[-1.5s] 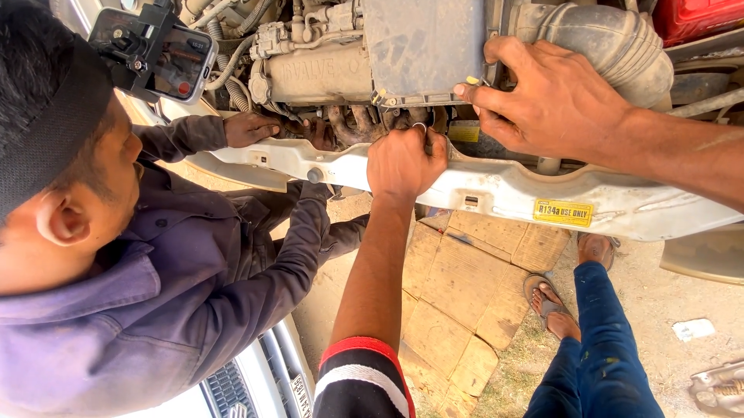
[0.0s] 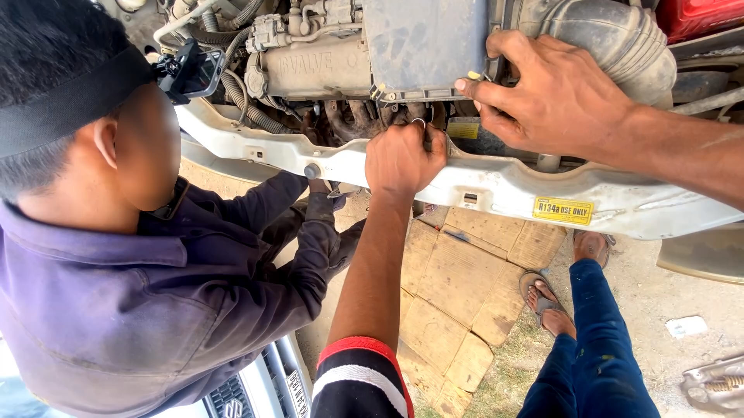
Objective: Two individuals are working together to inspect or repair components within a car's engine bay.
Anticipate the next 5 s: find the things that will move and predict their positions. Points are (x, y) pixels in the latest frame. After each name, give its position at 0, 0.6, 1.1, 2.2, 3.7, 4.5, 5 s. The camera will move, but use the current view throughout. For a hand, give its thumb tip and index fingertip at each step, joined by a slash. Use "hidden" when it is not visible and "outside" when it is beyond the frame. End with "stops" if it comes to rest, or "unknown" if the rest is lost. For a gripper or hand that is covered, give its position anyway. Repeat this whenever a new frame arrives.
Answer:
left hand: (435, 129)/(423, 146) (434, 129)/(422, 145) (433, 127)/(421, 146) (432, 126)/(419, 144) (433, 127)/(419, 139) (413, 128)/(400, 140) (420, 136)/(404, 147)
right hand: (486, 113)/(469, 87) (486, 113)/(469, 87) (485, 113)/(468, 87) (484, 114)/(468, 86) (541, 258)/(522, 240) (548, 329)/(533, 317) (537, 300)/(502, 294)

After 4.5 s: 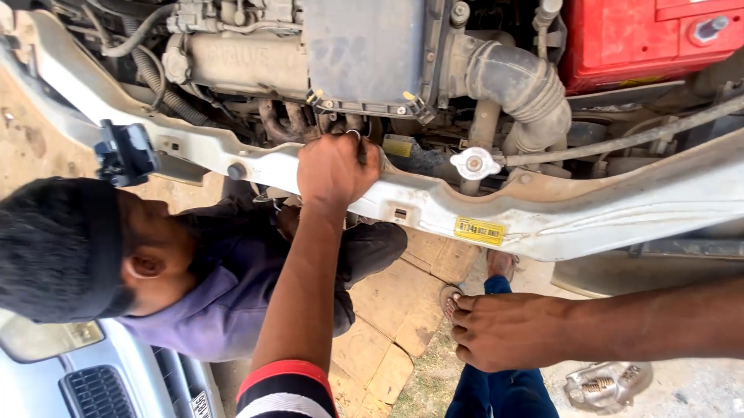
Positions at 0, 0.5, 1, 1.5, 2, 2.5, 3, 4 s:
right hand: (492, 342)/(479, 330) (482, 314)/(451, 308) (485, 320)/(454, 299) (500, 293)/(465, 271) (497, 294)/(462, 275) stops

